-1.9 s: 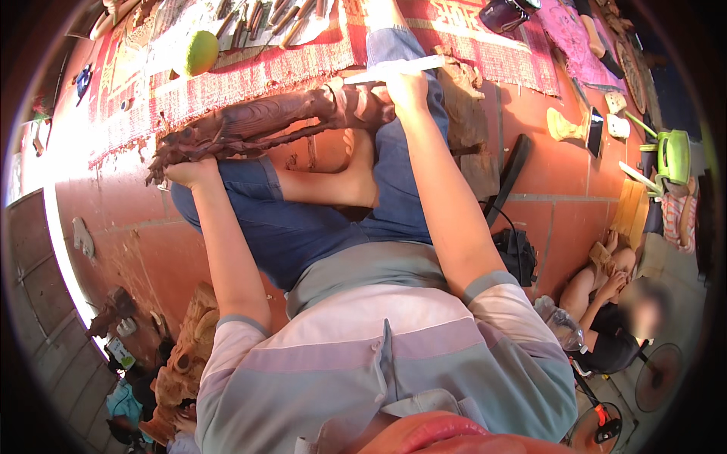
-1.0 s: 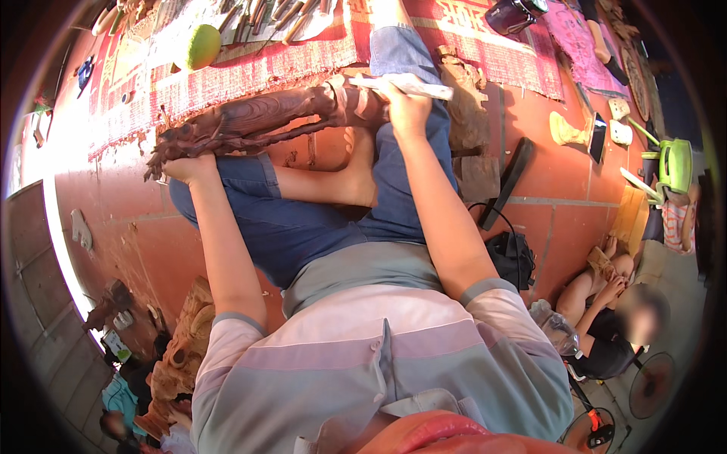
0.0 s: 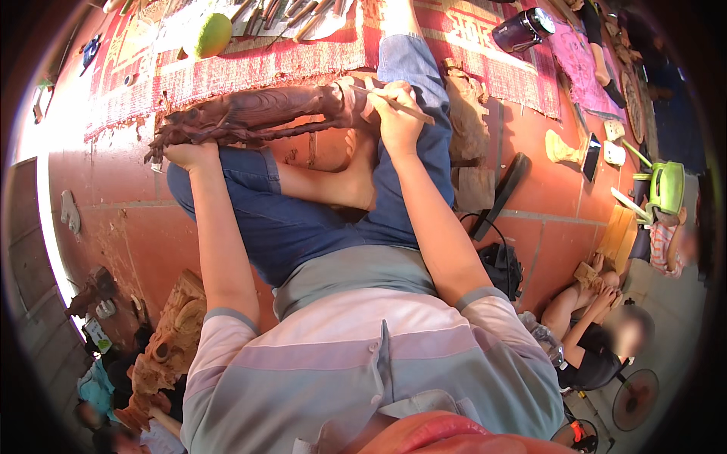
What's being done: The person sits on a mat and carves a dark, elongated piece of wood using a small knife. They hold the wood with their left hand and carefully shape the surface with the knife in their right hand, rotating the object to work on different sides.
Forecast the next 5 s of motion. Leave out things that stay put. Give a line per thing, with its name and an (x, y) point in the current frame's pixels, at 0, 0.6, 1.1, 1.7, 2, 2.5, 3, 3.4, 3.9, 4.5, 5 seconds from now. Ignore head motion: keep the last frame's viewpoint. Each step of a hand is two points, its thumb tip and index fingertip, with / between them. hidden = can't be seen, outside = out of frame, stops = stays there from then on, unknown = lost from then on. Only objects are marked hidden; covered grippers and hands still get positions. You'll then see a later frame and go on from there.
flat metal carving knife: (398, 106) (406, 109) (411, 101) (403, 94) (402, 91) (416, 97) (398, 101) (401, 103) (408, 108) (416, 106) (400, 101)
right hand: (379, 98)/(383, 99) (385, 95)/(391, 101) (387, 91)/(391, 94) (388, 92)/(393, 90) (383, 86)/(388, 87) (391, 88)/(396, 88) (381, 93)/(386, 95) (383, 94)/(389, 99) (386, 101)/(391, 105) (392, 96)/(395, 97) (383, 97)/(389, 100)

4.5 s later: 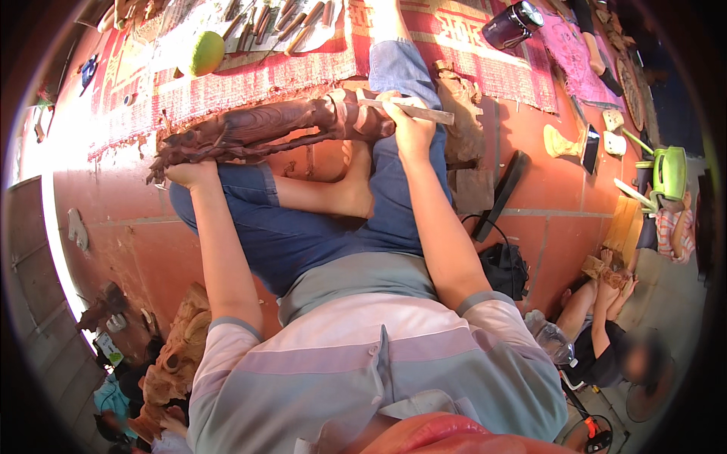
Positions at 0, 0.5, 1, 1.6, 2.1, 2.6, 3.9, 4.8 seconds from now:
flat metal carving knife: (408, 110) (391, 106) (394, 107) (398, 99) (406, 97) (404, 95) (454, 90) (427, 95)
left hand: (163, 154)/(168, 136) (162, 155)/(169, 134) (164, 153)/(169, 139) (164, 154)/(169, 136) (162, 154)/(169, 134) (163, 154)/(167, 136) (163, 149)/(169, 131) (123, 149)/(138, 116)
right hand: (383, 101)/(386, 102) (375, 103)/(380, 105) (377, 100)/(381, 101) (382, 96)/(385, 93) (384, 91)/(388, 90) (383, 90)/(385, 88) (441, 72)/(429, 67) (427, 88)/(406, 79)

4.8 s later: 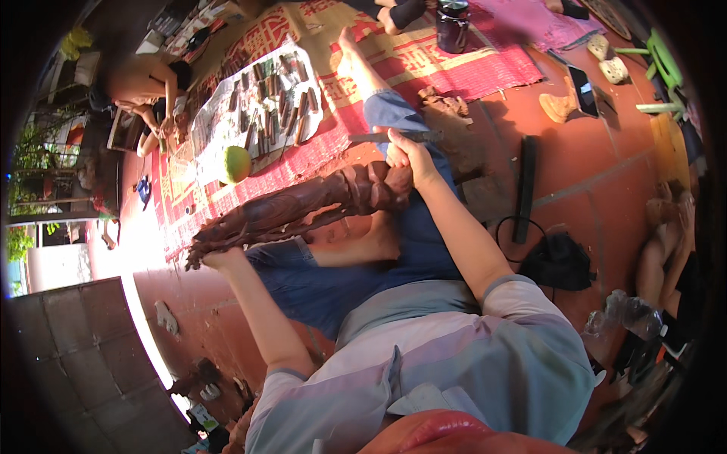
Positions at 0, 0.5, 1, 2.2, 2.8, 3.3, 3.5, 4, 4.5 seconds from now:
dark carved wooden statue: (301, 204) (323, 198) (357, 162) (376, 161) (375, 169) (381, 182) (382, 185) (381, 178) (390, 164)
flat metal carving knife: (395, 136) (477, 187) (489, 229) (381, 261) (416, 176) (438, 188) (440, 200) (440, 169) (376, 206)
left hand: (192, 247)/(197, 223) (143, 175)/(152, 159) (222, 63)/(243, 56) (334, 62)/(344, 63) (366, 246)/(365, 195) (370, 262)/(369, 204) (373, 265)/(369, 207) (360, 254)/(363, 201) (358, 278)/(365, 220)
right hand: (390, 131)/(374, 132) (479, 180)/(455, 169) (476, 211)/(454, 196) (373, 263)/(352, 255) (427, 161)/(393, 159) (416, 194)/(410, 184) (406, 215)/(401, 208) (394, 204)/(398, 201) (375, 238)/(378, 231)

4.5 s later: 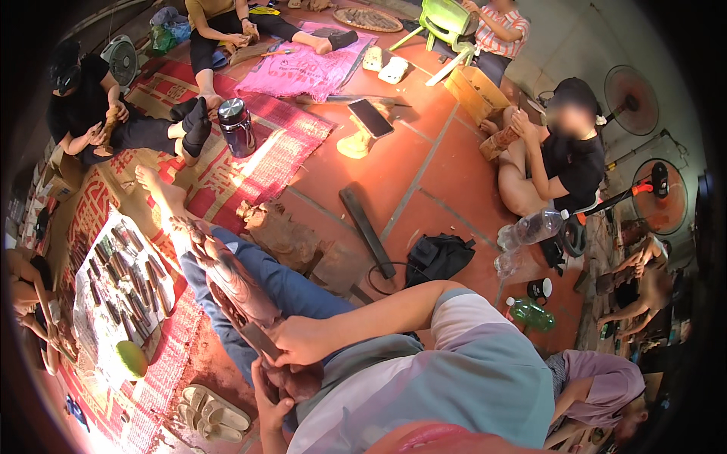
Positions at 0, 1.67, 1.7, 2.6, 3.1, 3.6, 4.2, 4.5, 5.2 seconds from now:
dark carved wooden statue: (248, 301) (241, 298) (241, 297) (241, 295) (244, 313) (251, 319) stops
flat metal carving knife: (261, 342) (233, 347) (232, 339) (232, 317) (256, 315) (282, 298) (277, 283) (284, 281) (273, 297)
left hand: (293, 404)/(262, 356) (272, 401)/(254, 359) (273, 401)/(253, 359) (274, 397)/(249, 361) (279, 394)/(256, 361) stops
right hand: (280, 366)/(278, 359) (257, 353)/(254, 344) (258, 354)/(255, 344) (259, 352)/(257, 340) (271, 348)/(272, 334) (274, 344)/(273, 340) (274, 331)/(273, 328) (273, 326)/(272, 323) (277, 340)/(274, 339)

